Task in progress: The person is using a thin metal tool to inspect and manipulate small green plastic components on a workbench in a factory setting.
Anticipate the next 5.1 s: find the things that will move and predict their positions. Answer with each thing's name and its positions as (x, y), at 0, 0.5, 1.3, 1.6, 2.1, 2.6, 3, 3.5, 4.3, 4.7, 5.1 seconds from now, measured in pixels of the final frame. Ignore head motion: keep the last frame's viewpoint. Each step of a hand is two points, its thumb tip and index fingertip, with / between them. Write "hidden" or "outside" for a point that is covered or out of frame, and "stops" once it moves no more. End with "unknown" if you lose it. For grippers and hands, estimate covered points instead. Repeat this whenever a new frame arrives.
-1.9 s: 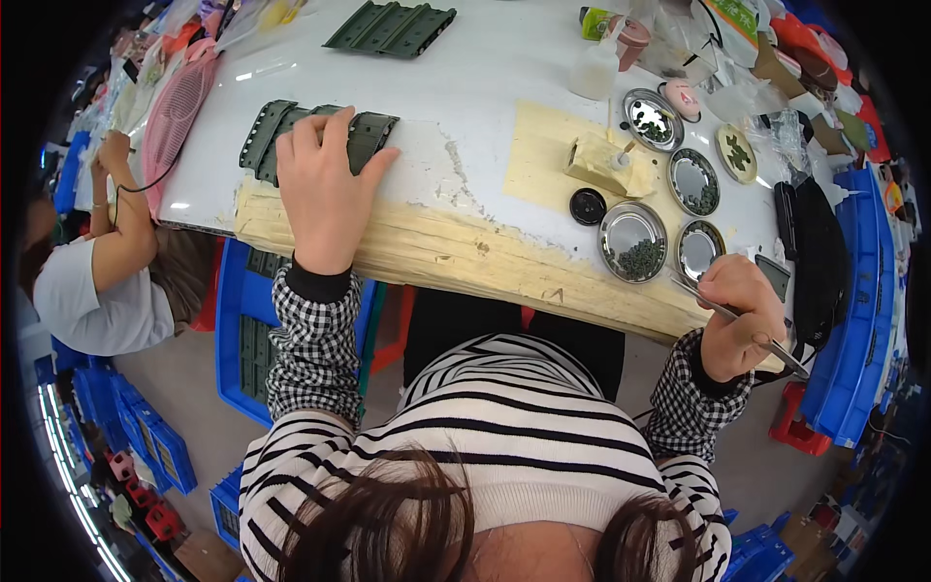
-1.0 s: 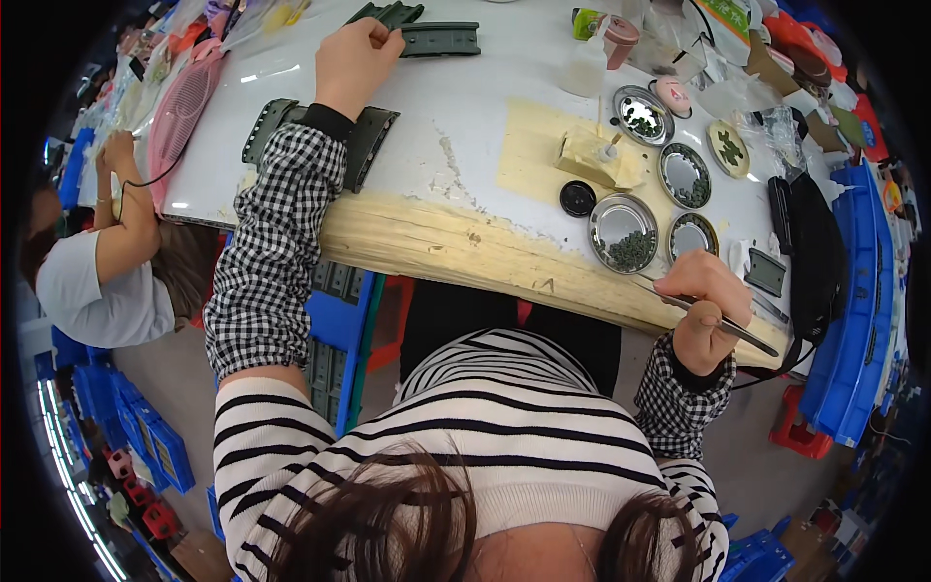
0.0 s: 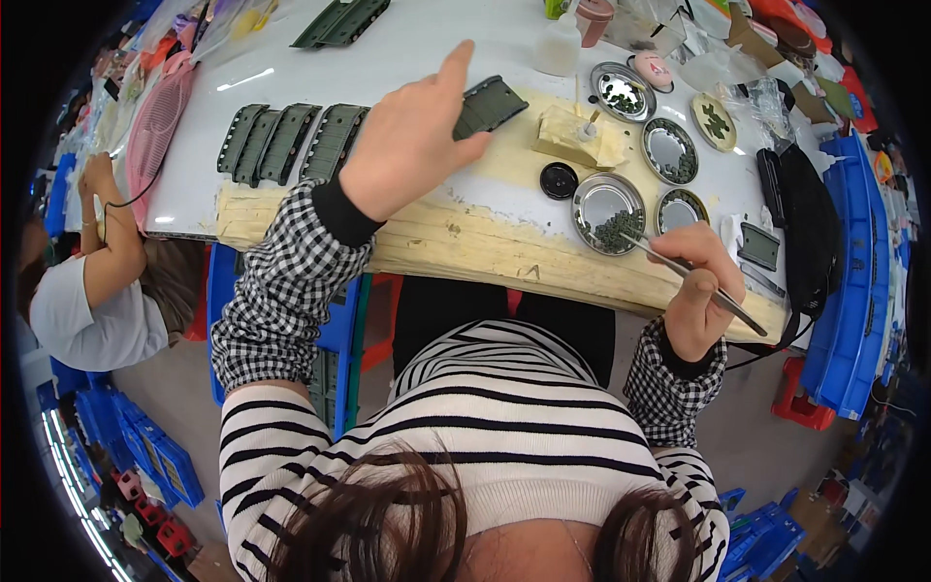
green plastic model tank chassis: (474, 113) (452, 201) (529, 233) (530, 248) (525, 258) (529, 260) (526, 254) (468, 222) stops
metal tweezers: (695, 281) (656, 244) (635, 273) (634, 264) (627, 274) (622, 270) (653, 242) (633, 195) (623, 256) (622, 258) (618, 275)
left hand: (482, 136)/(468, 53) (447, 184)/(473, 170) (539, 224)/(548, 244) (521, 204)/(536, 243) (525, 207)/(522, 256) (520, 209)/(520, 256) (518, 215)/(545, 203) (489, 223)/(495, 179) (471, 203)/(476, 172) stops
right hand: (692, 265)/(660, 243) (616, 232)/(615, 224) (571, 264)/(570, 239) (585, 266)/(575, 236) (564, 279)/(560, 240) (565, 272)/(557, 241) (622, 224)/(597, 211) (598, 178)/(587, 177) (581, 243)/(556, 227) (575, 242)/(553, 228) (563, 251)/(553, 233)

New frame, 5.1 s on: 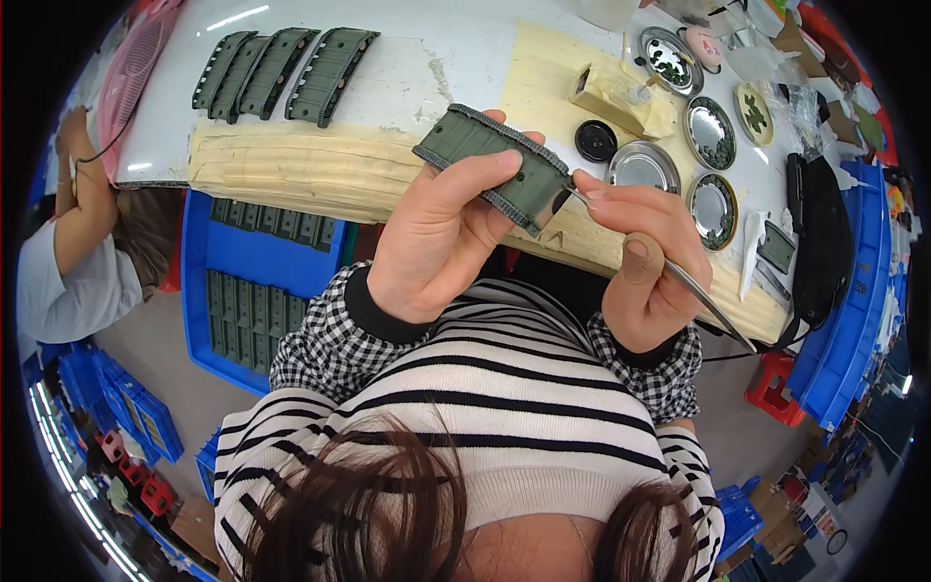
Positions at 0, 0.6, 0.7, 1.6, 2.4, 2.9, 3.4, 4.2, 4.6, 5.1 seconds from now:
green plastic model tank chassis: (493, 166) (503, 167) (505, 168) (515, 173) (497, 167) (508, 176) (529, 193) (567, 223) stops
metal tweezers: (668, 263) (664, 286) (664, 289) (658, 298) (738, 255) (707, 216) (695, 199) (689, 275) (664, 302) (664, 304)
left hand: (499, 157)/(503, 121) (497, 161)/(511, 117) (499, 161)/(513, 115) (514, 165)/(509, 119) (492, 156)/(500, 112) (519, 173)/(520, 126) (529, 170)/(550, 155) (558, 167)/(571, 215) (556, 174)/(574, 211) (556, 182)/(576, 219)
right hand: (607, 224)/(599, 202) (601, 258)/(605, 217) (600, 265)/(608, 216) (607, 261)/(611, 215) (727, 224)/(694, 197) (676, 189)/(668, 186) (661, 176)/(656, 174) (622, 260)/(617, 215) (591, 308)/(591, 227) (607, 285)/(597, 231)

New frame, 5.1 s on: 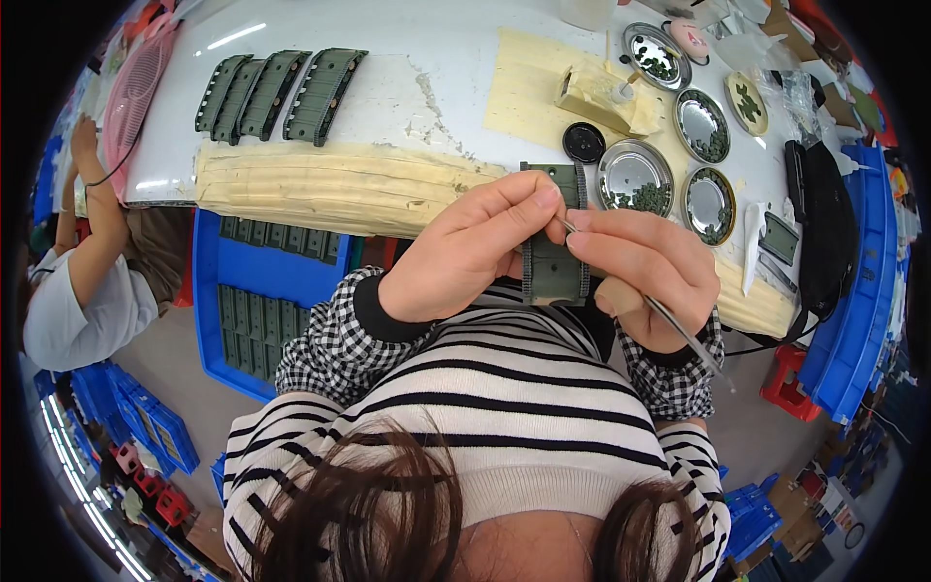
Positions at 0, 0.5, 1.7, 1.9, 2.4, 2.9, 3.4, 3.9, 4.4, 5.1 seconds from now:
green plastic model tank chassis: (554, 233) (509, 166) (512, 151) (511, 152) (518, 153) (514, 152) (514, 153) (518, 156) (535, 196) (559, 187)
metal tweezers: (652, 301) (671, 174) (654, 249) (649, 258) (647, 278) (642, 282) (645, 282) (640, 281) (627, 200) (629, 234)
left hand: (541, 187)/(565, 222) (492, 175)/(504, 99) (479, 148)/(493, 90) (478, 149)/(491, 93) (486, 155)/(494, 90) (483, 155)/(485, 82) (483, 159)/(488, 87) (487, 158)/(495, 86) (485, 167)/(543, 135) (492, 144)/(554, 194)
right hand: (592, 285)/(581, 232) (631, 152)/(615, 147) (594, 223)/(579, 202) (586, 227)/(576, 206) (585, 242)/(577, 216) (579, 244)/(574, 217) (577, 244)/(571, 220) (596, 266)/(582, 220) (573, 212)/(590, 154) (585, 195)/(588, 154)

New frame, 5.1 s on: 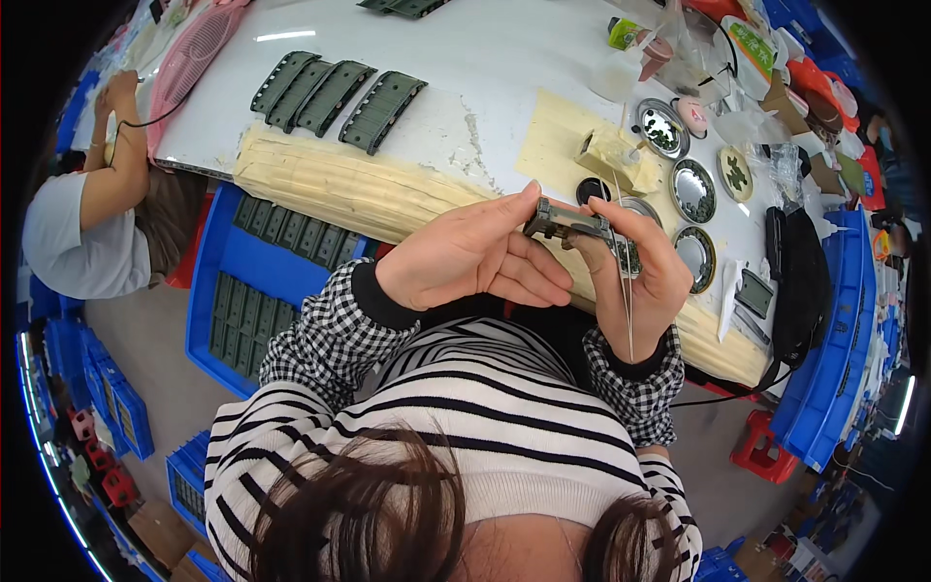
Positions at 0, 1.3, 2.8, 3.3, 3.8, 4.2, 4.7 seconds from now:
green plastic model tank chassis: (572, 226) (530, 182) (520, 189) (552, 190) (553, 192) (549, 191) (546, 195)
metal tweezers: (624, 269) (663, 297) (652, 294) (661, 303) (654, 307) (654, 309) (635, 316)
left hand: (525, 182)/(565, 232) (492, 163)/(516, 125) (485, 173)/(508, 126) (491, 152)/(547, 162) (490, 157)/(562, 173) (487, 156)/(561, 170) (478, 158)/(550, 161)
right hand: (591, 235)/(599, 201) (617, 270)/(615, 232) (616, 255)/(602, 236) (599, 291)/(621, 226) (590, 304)/(610, 230) (586, 312)/(604, 230) (578, 289)/(591, 230)

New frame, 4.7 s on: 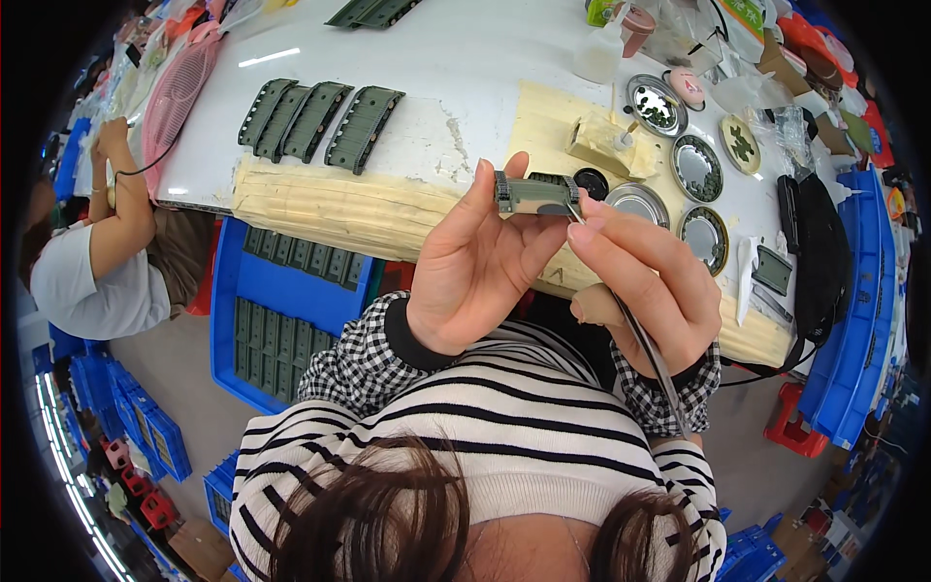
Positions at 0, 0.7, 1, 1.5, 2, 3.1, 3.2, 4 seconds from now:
green plastic model tank chassis: (535, 195) (522, 177) (527, 176) (533, 179) (533, 180) (530, 156) (530, 156) (541, 345)
metal tweezers: (634, 319) (654, 330) (643, 326) (641, 318) (638, 319) (663, 286) (660, 287) (670, 313)
left hand: (458, 166)/(536, 158) (478, 174)/(506, 93) (490, 186)/(506, 93) (496, 187)/(510, 100) (501, 185)/(510, 102) (463, 137)/(545, 145) (464, 137)/(545, 149) (538, 336)/(577, 310)
right hand: (575, 293)/(578, 232) (581, 331)/(602, 264) (572, 307)/(598, 245) (577, 295)/(597, 243) (589, 279)/(596, 237) (641, 263)/(630, 215) (651, 269)/(626, 213) (634, 319)/(615, 228)

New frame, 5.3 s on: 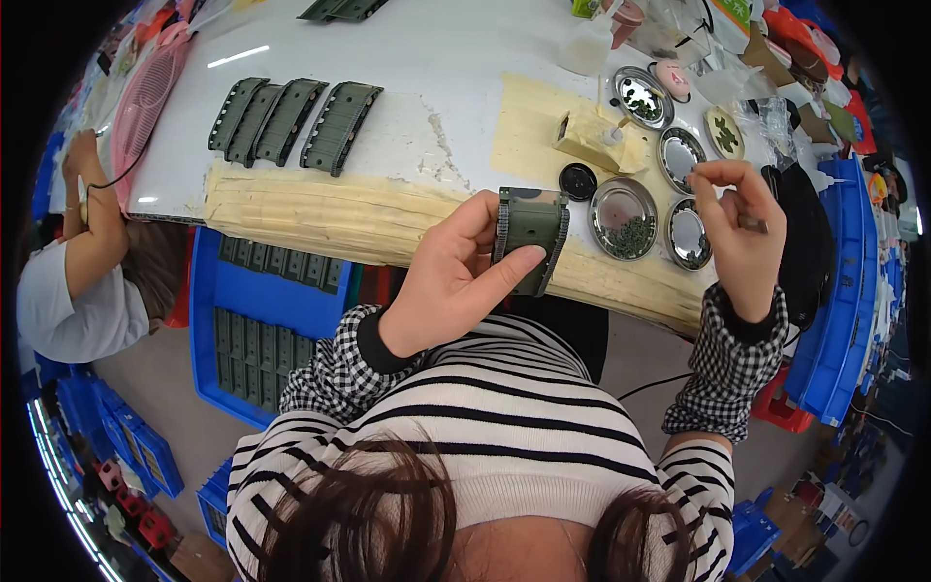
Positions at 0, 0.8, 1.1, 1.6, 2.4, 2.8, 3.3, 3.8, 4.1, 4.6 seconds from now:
green plastic model tank chassis: (529, 242) (531, 269) (531, 272) (536, 261) (540, 260) (534, 263) (530, 266) (528, 271) (520, 262) (519, 263)
metal tweezers: (732, 212) (623, 322) (582, 353) (623, 304) (675, 306) (719, 254) (725, 262) (633, 315) (593, 344) (601, 303)
left hand: (527, 254)/(536, 204) (540, 247)/(544, 259) (540, 253)/(537, 267) (544, 275)/(515, 152) (550, 271)/(526, 154) (542, 270)/(542, 192) (543, 271)/(555, 211) (533, 260)/(549, 266) (532, 253)/(542, 262) (526, 277)/(538, 189)
right hand: (698, 185)/(700, 174) (556, 268)/(557, 244) (576, 285)/(566, 257) (594, 243)/(595, 217) (635, 240)/(651, 212) (705, 247)/(714, 243) (702, 244)/(708, 233) (564, 274)/(570, 256) (563, 267)/(569, 254) (558, 242)/(566, 224)

